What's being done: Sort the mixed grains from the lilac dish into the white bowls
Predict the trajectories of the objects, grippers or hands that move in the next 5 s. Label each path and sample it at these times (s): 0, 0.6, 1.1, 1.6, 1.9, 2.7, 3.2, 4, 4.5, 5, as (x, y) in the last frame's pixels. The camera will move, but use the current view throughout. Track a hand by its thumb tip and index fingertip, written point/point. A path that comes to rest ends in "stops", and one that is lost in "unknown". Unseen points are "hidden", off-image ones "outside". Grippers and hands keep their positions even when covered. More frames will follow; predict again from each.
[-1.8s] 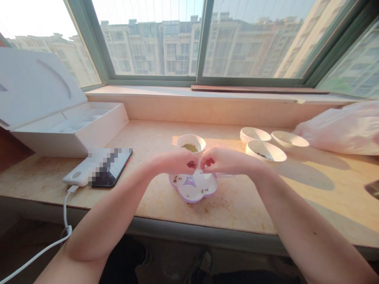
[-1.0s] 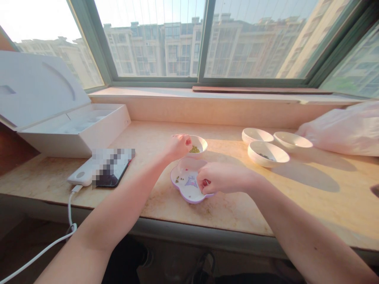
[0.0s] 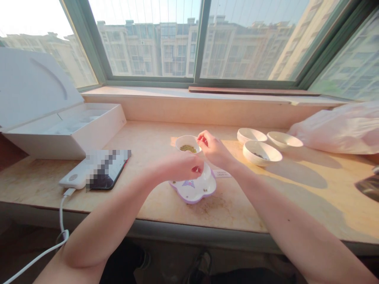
left hand: (194, 172)/(195, 178) (202, 191)/(202, 193) (188, 155)/(188, 161) (185, 143)/(185, 145) (184, 143)/(185, 149) (175, 180)/(178, 183) (175, 177)/(178, 182) (182, 153)/(183, 159) (187, 143)/(187, 145) (182, 140)/(183, 144)
right hand: (199, 142)/(198, 144) (202, 145)/(200, 146) (208, 177)/(210, 180) unknown

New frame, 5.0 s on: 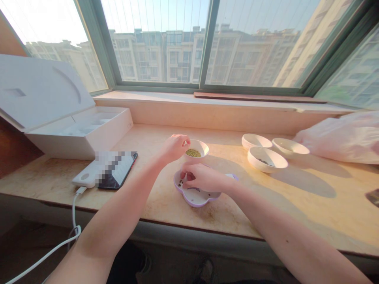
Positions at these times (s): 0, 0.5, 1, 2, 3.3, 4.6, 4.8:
left hand: (188, 144)/(189, 148) (186, 154)/(187, 158) (178, 178)/(177, 183) (179, 164)/(180, 170) (180, 164)/(179, 169) (176, 179)/(178, 184) (177, 176)/(179, 180)
right hand: (185, 184)/(185, 183) (189, 180)/(191, 184) (202, 147)/(200, 148) (182, 186)/(179, 191) (187, 179)/(182, 181) (190, 165)/(190, 169) (200, 146)/(199, 150)

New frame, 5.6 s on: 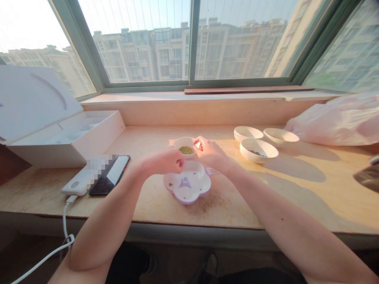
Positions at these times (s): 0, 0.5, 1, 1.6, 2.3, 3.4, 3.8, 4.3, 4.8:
left hand: (175, 169)/(176, 173) (180, 143)/(181, 146) (178, 145)/(180, 147) (167, 171)/(171, 176) (167, 179)/(170, 181) (178, 141)/(179, 144) (179, 142)/(181, 143) (176, 137)/(176, 142) (177, 136)/(175, 150)
right hand: (194, 148)/(194, 147) (176, 182)/(176, 183) (174, 184)/(176, 185) (188, 146)/(189, 150) (188, 149)/(187, 147) (173, 186)/(170, 187) (173, 186)/(174, 190) (193, 143)/(192, 146) (194, 149)/(190, 142)

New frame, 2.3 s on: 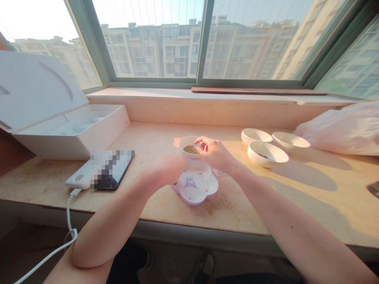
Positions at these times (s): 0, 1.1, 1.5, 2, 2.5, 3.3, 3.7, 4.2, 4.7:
white bowl of green beans: (191, 147) (191, 147) (191, 147) (191, 147) (193, 148) (317, 143) (329, 160) (321, 162) (329, 158)
lilac flower-shaped dish: (195, 184) (195, 184) (195, 184) (195, 184) (195, 184) (195, 184) (195, 184) (194, 179) (194, 171)
left hand: (173, 178)/(175, 180) (185, 140)/(186, 143) (186, 140)/(187, 142) (183, 136)/(181, 140) (183, 135)/(181, 149) (187, 144)/(185, 149) (174, 173)/(172, 165) (170, 173)/(173, 168) (174, 172)/(175, 165)
right hand: (195, 149)/(194, 147) (178, 185)/(175, 186) (178, 185)/(179, 189) (200, 143)/(199, 145) (200, 149)/(196, 142) (326, 154)/(316, 140) (335, 171)/(322, 154) (327, 171)/(314, 158) (305, 161)/(311, 153)

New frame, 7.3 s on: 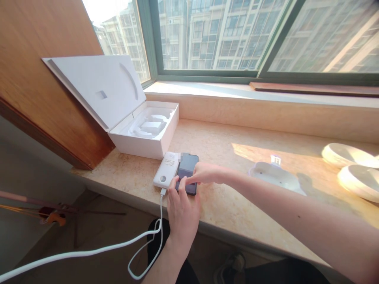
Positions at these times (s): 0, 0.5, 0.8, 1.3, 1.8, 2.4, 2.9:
right hand: (182, 183)/(198, 184) (198, 191)/(189, 183) stops

